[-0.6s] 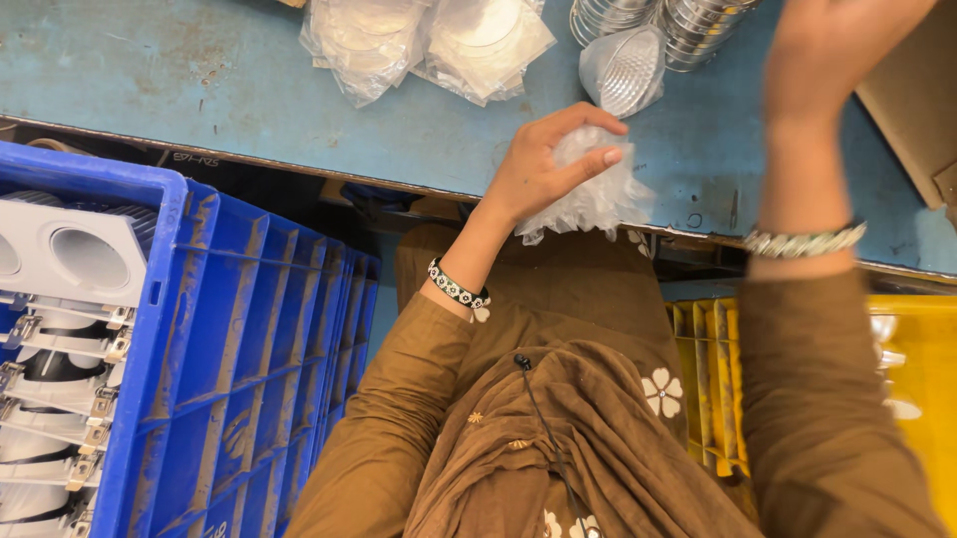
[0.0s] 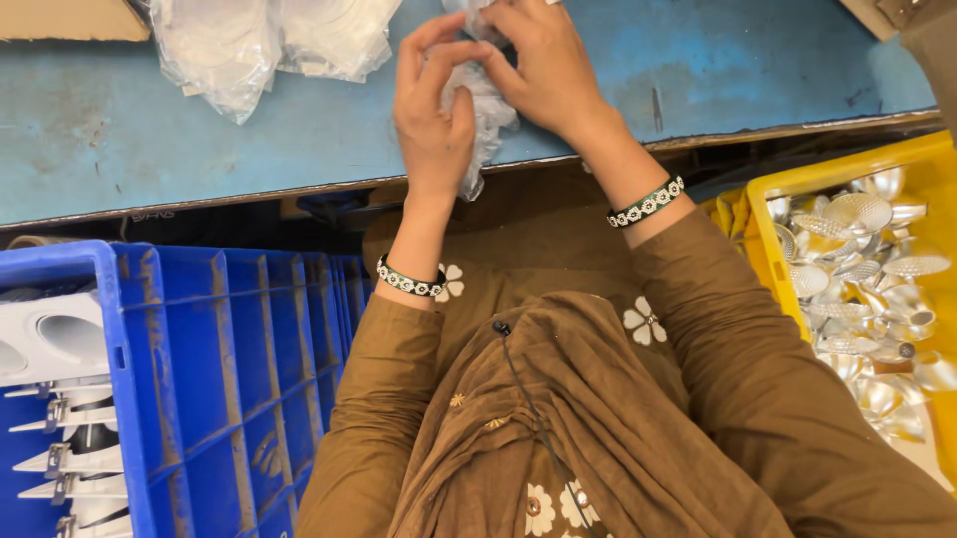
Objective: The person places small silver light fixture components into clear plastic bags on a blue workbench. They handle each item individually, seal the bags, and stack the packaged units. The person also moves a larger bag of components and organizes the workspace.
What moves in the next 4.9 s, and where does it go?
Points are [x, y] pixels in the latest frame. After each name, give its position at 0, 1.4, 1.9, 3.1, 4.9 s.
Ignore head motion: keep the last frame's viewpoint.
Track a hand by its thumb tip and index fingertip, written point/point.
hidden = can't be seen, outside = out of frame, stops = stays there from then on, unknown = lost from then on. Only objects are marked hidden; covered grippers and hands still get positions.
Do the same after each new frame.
bunch of crumpled clear plastic bags: [478, 123] [459, 145] [463, 133] [440, 119] [407, 101]
silver reflector cone: [478, 18] [456, 42] [484, 58] hidden hidden
small clear plastic bag: [476, 21] [467, 30] [502, 43] [417, 27] hidden
left hand: [452, 95]/[475, 56] [435, 90]/[449, 77] [493, 105]/[439, 34] [397, 81]/[406, 76] [369, 73]/[364, 103]
right hand: [486, 50]/[486, 27] [525, 62]/outside [518, 75]/[544, 60] [539, 37]/outside outside

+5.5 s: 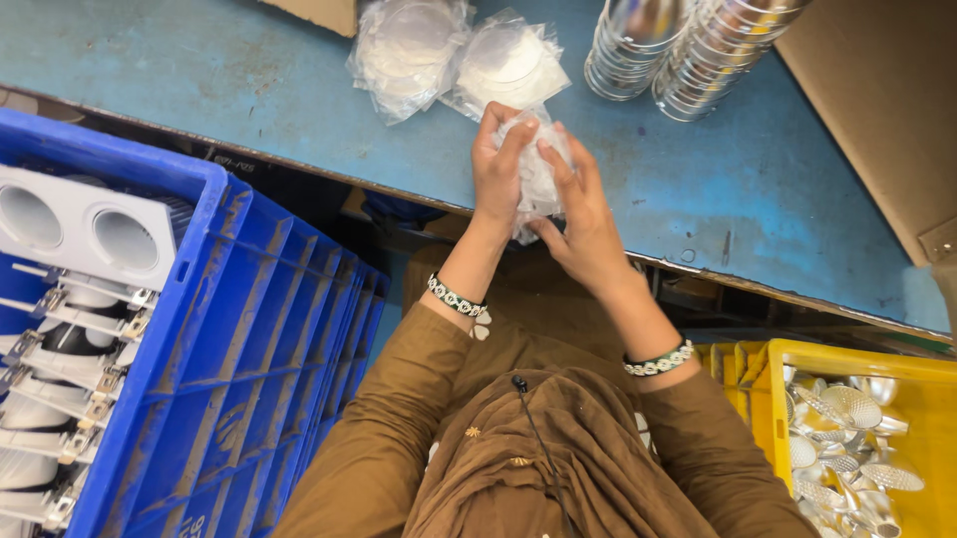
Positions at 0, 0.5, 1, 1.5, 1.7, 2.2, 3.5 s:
bunch of crumpled clear plastic bags: [535, 172] [595, 165] hidden hidden hidden hidden hidden
left hand: [532, 124]/[521, 128] [587, 190]/[585, 133] outside outside outside outside outside
right hand: [534, 219]/[544, 145] [599, 179]/[602, 142] [677, 155]/[679, 136] [673, 152]/[675, 136] [672, 150]/[674, 134] [679, 147]/[682, 129] [673, 164]/[673, 153]

